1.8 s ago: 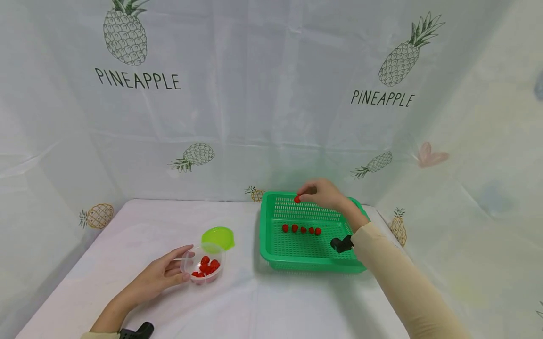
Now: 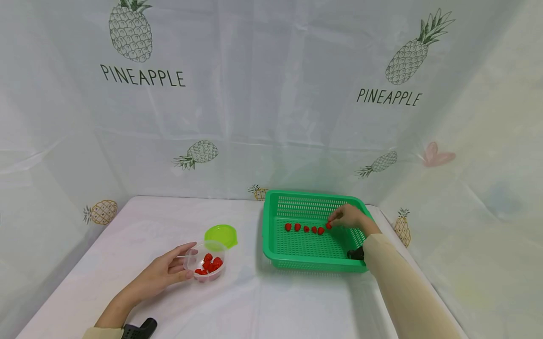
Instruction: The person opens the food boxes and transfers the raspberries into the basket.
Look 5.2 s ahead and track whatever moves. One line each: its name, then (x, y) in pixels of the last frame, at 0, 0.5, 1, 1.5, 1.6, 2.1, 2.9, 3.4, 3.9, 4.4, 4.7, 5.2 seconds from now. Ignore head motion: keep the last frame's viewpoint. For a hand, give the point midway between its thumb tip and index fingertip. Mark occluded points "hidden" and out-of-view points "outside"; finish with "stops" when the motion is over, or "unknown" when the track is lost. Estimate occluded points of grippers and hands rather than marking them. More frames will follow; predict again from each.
right hand: (334, 226) (335, 231) (332, 224) (302, 210) (294, 212) (262, 222) (219, 249) (207, 262) (207, 268) (204, 270) stops

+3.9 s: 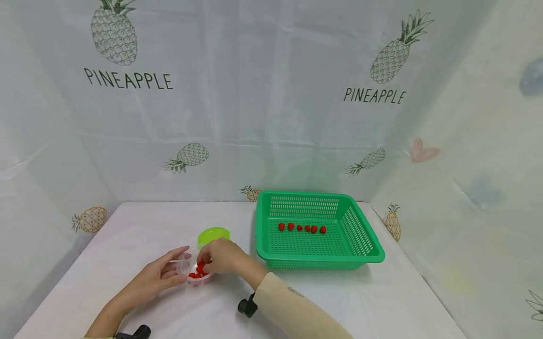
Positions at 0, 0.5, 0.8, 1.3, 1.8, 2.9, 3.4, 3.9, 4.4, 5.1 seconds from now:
red raspberry: (192, 275) (192, 275) (192, 275) (192, 275) (192, 275) (194, 274) (198, 268) (218, 240) (262, 207) (280, 215)
right hand: (200, 271) (196, 273) (195, 273) (195, 273) (196, 275) (193, 277) (197, 271) (217, 243) (262, 209) (282, 216)

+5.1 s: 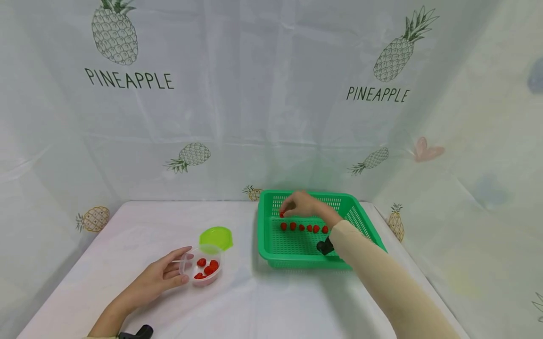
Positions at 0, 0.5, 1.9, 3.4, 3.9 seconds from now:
red raspberry: (282, 215) (282, 223) (286, 242) stops
right hand: (283, 216) (285, 225) (283, 230) (202, 261) (200, 266)

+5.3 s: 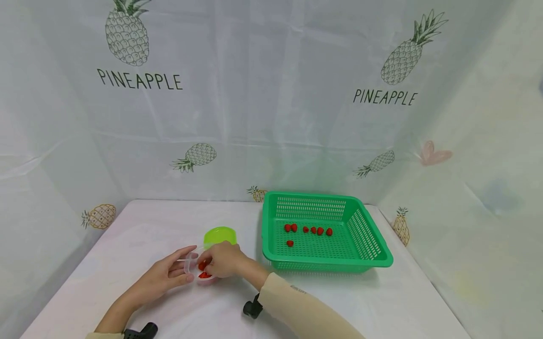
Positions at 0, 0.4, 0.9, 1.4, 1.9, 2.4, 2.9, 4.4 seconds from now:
red raspberry: (202, 266) (201, 267) (200, 268) (200, 267) (199, 267) (202, 265) (221, 243) (297, 222)
right hand: (200, 271) (200, 269) (199, 269) (199, 270) (199, 270) (201, 269) (221, 248) (301, 225)

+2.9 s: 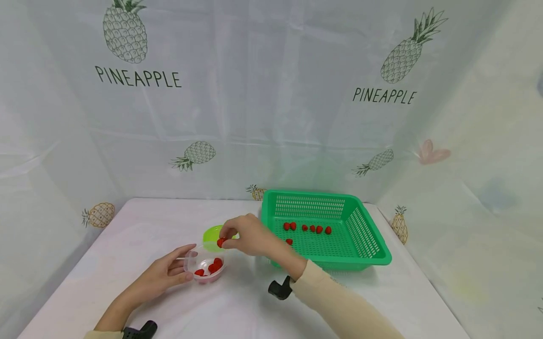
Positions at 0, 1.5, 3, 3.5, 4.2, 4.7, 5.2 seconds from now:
red raspberry: (221, 242) (297, 221) (299, 239) stops
right hand: (220, 247) (300, 223) (296, 228) (258, 234) (214, 259) (203, 268) (198, 275)

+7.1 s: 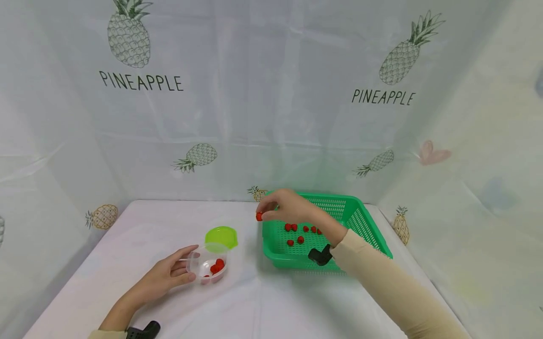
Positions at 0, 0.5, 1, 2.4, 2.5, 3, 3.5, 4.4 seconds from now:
red raspberry: (260, 217) (297, 206) (304, 212) (308, 226) (308, 228) (308, 238) stops
right hand: (261, 219) (299, 209) (307, 213) (311, 228) (311, 230) (310, 239) (310, 237) (265, 233)

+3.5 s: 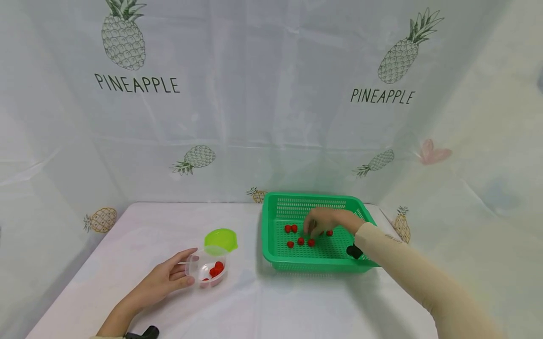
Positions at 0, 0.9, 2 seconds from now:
right hand: (310, 238) (264, 236) (202, 272)

